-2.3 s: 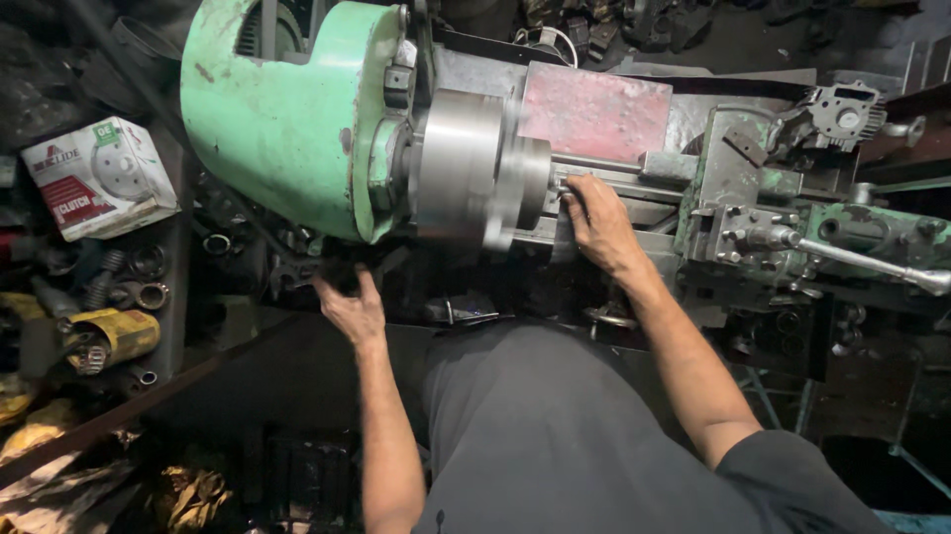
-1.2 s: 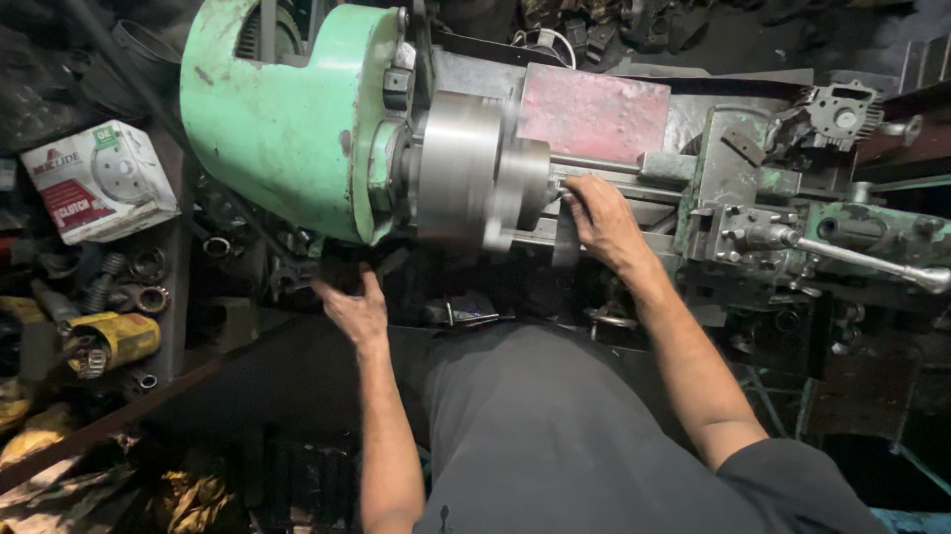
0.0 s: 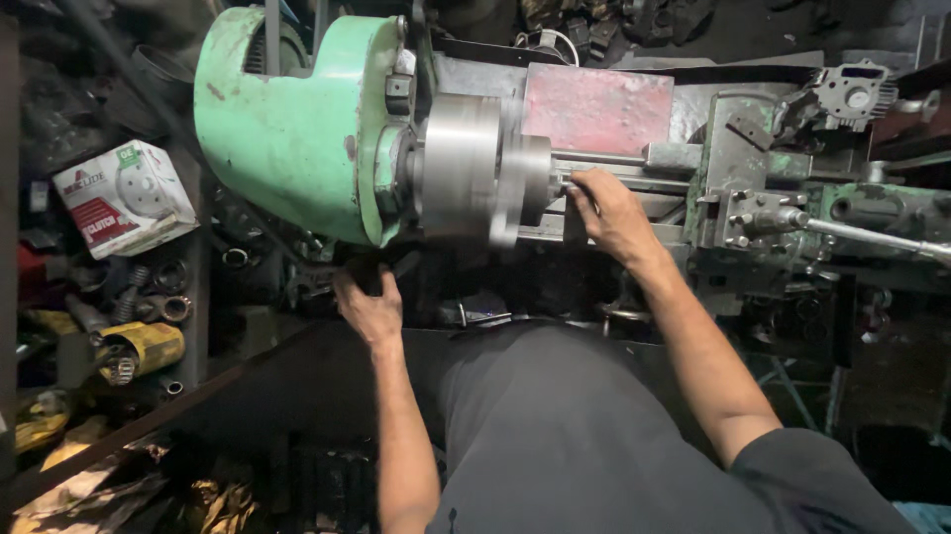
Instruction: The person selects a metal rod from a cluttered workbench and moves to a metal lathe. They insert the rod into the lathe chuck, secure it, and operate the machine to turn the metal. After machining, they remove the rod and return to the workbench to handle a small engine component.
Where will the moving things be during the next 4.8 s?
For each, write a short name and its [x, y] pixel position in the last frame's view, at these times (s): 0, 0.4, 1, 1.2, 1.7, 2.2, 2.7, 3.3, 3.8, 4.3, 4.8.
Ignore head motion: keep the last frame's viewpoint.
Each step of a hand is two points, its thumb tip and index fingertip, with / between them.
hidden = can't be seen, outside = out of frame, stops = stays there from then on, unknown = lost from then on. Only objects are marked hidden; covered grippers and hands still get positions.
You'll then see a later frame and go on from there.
strip of emery cloth: [575, 225] [570, 231] [598, 239] [574, 209] [577, 222] [571, 222] [569, 223] [564, 286] hidden hidden hidden
left hand: [383, 266]/[353, 261] [383, 265]/[356, 260] [386, 265]/[354, 260] [380, 264]/[349, 260] [379, 263]/[346, 260] [381, 262]/[350, 261] [382, 263]/[349, 262] [398, 280]/[336, 278] [388, 276]/[341, 275] [311, 275]/[311, 273] [319, 278]/[299, 267]
right hand: [574, 193]/[576, 177] [568, 192]/[568, 177] [592, 202]/[592, 189] [583, 192]/[584, 176] [578, 192]/[580, 179] [576, 195]/[573, 177] [572, 193]/[569, 176] [561, 252]/[562, 245] [488, 262]/[473, 277] [531, 343]/[511, 337] [468, 319]/[440, 311]

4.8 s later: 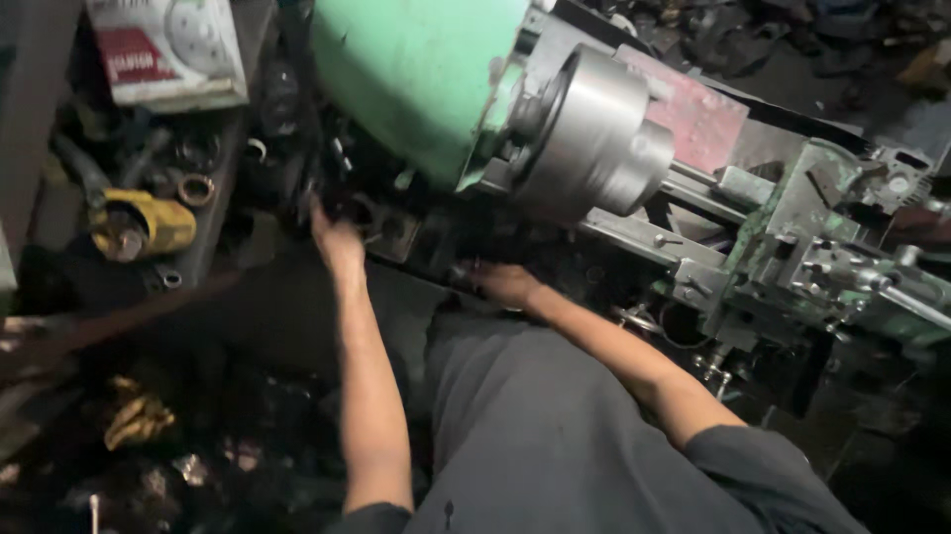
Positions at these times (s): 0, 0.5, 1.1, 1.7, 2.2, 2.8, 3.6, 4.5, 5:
short metal rod (valve guide): [658, 178] [658, 178] [658, 178] [658, 178] hidden hidden hidden [624, 318] [473, 362]
T-handle chuck key: [467, 273] [492, 280] [630, 262] [604, 227] [631, 186] [700, 187] [722, 312] hidden hidden
left hand: [345, 202]/[325, 183] [362, 246]/[359, 229] [588, 134]/[602, 108] [539, 216]/[543, 206] [564, 260]/[576, 233] [683, 183]/[699, 153] [681, 310]/[704, 291] [583, 361]/[592, 348] [447, 370]/[448, 366]
right hand: [483, 287]/[457, 271] [500, 291]/[493, 267] [618, 274]/[631, 260] [585, 240]/[601, 226] [609, 194]/[631, 170] [659, 173]/[654, 175] [691, 198]/[677, 206] [625, 313]/[620, 304] [481, 354]/[484, 343]

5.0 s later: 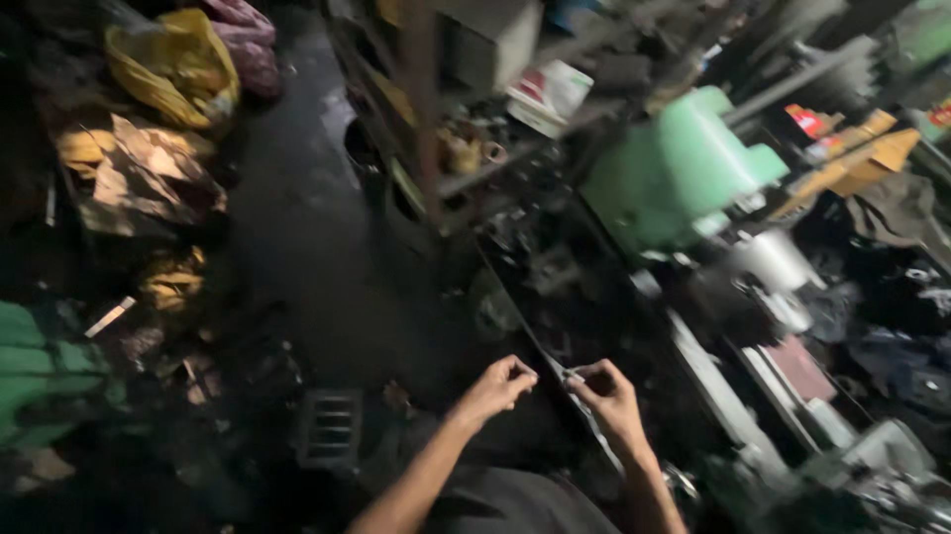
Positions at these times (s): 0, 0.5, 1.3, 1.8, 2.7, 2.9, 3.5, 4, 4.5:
short metal rod (valve guide): [571, 374] [331, 298] [195, 93] hidden hidden hidden outside outside hidden
left hand: [532, 376]/[531, 377] [306, 296]/[313, 297] [158, 70]/[160, 71] outside outside outside outside outside outside
right hand: [571, 381]/[575, 376] [328, 298]/[329, 294] [208, 97]/[206, 98] outside outside outside outside outside outside

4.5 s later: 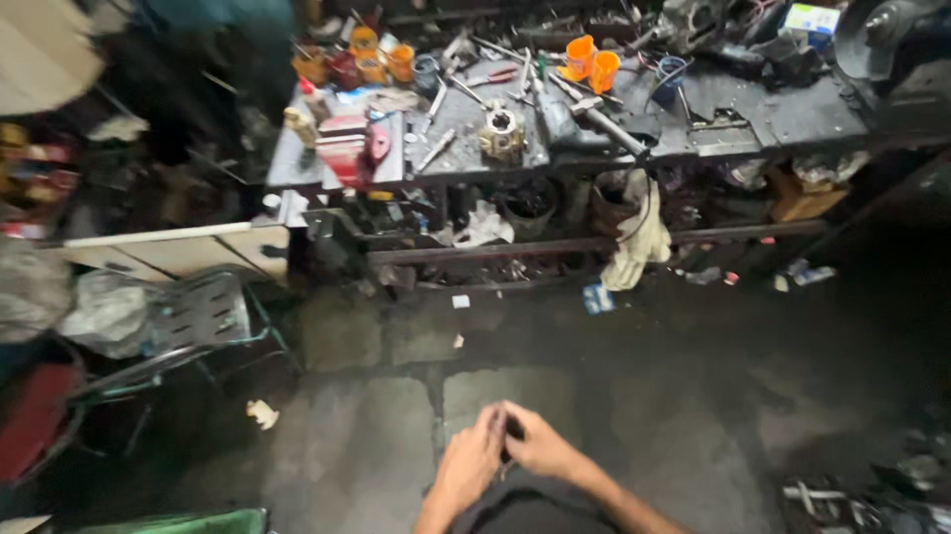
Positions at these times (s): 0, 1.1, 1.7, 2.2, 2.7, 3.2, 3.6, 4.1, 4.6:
short metal rod (valve guide): hidden [497, 99] [505, 97] [478, 39] [478, 27] [496, 55] [508, 75] [512, 64] [509, 41]
grey rag: [389, 101] [389, 101] [390, 102] [484, 106] [476, 72] [490, 76] [492, 84] [394, 78] [394, 78]
left hand: [497, 421]/[498, 406] [454, 91]/[461, 82] [417, 90]/[413, 85] [448, 67]/[460, 73] [477, 73]/[474, 70] [487, 69]/[487, 63] [486, 53]/[486, 39] [437, 68]/[426, 61] [467, 68]/[467, 68]
right hand: [499, 438]/[496, 410] [497, 101]/[494, 99] [507, 97]/[510, 94] [486, 45]/[487, 35] [488, 32]/[481, 20] [498, 45]/[497, 34] [515, 65]/[514, 78] [519, 56]/[518, 70] [513, 43]/[513, 39]

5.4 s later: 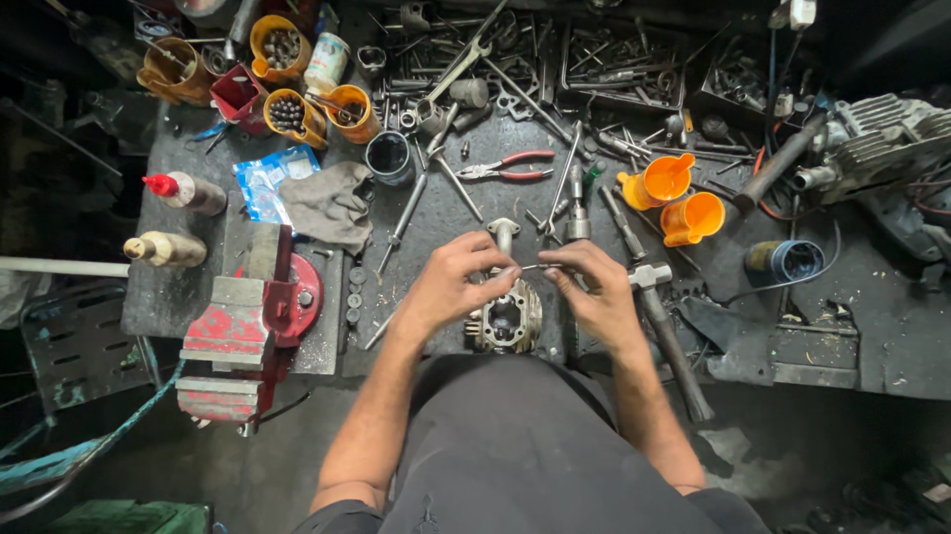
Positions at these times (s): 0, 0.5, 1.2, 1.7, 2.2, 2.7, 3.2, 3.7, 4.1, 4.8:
short metal rod (valve guide): [551, 267] [543, 269] [535, 253] [526, 269] [552, 276] [518, 275] [517, 274] [517, 273] [516, 272] hidden
thin engine valve: [520, 268] [518, 274] [505, 239] [526, 257] [528, 268] [512, 256] [507, 252] [508, 259] [505, 254] [514, 299]
left hand: [512, 278]/[509, 263] [528, 278]/[527, 257] [498, 242]/[514, 229] [520, 270]/[539, 263] [538, 285]/[550, 273] [507, 260]/[518, 254] [501, 258]/[522, 253] [493, 259]/[516, 260] [496, 263]/[533, 264] [498, 299]/[541, 295]
right hand: [548, 273]/[545, 255] [540, 277]/[537, 258] [545, 268]/[552, 246] [529, 299]/[527, 302] [556, 281]/[562, 290] [527, 285]/[519, 289] [536, 288]/[525, 288] [528, 287]/[513, 286] [524, 285]/[515, 288] [522, 299]/[542, 290]

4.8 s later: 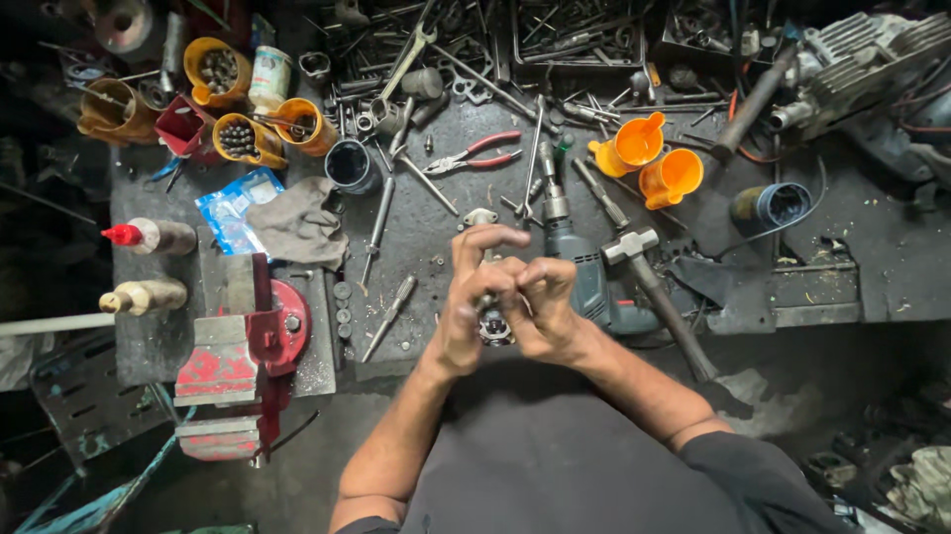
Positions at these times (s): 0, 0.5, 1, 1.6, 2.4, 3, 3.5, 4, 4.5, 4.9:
short metal rod (valve guide): hidden hidden hidden hidden hidden hidden hidden hidden [552, 286] [553, 333]
grey rag: [299, 224] [299, 224] [299, 224] [291, 222] [278, 149] stops
left hand: [468, 309]/[516, 292] [453, 371]/[456, 324] [509, 350]/[477, 342] [494, 330]/[471, 325] [454, 336]/[437, 336] [438, 321]/[432, 323] [421, 305]/[419, 298] [447, 286]/[448, 270] [543, 300]/[543, 278] [553, 347]/[547, 326]
right hand: [503, 295]/[519, 284] [472, 252]/[463, 238] [501, 189]/[496, 181] [329, 275]/[323, 266] [299, 264]/[278, 263] [289, 255]/[266, 260] [307, 253]/[298, 234] [502, 257]/[501, 256] [559, 288]/[561, 285] [561, 329]/[560, 319]

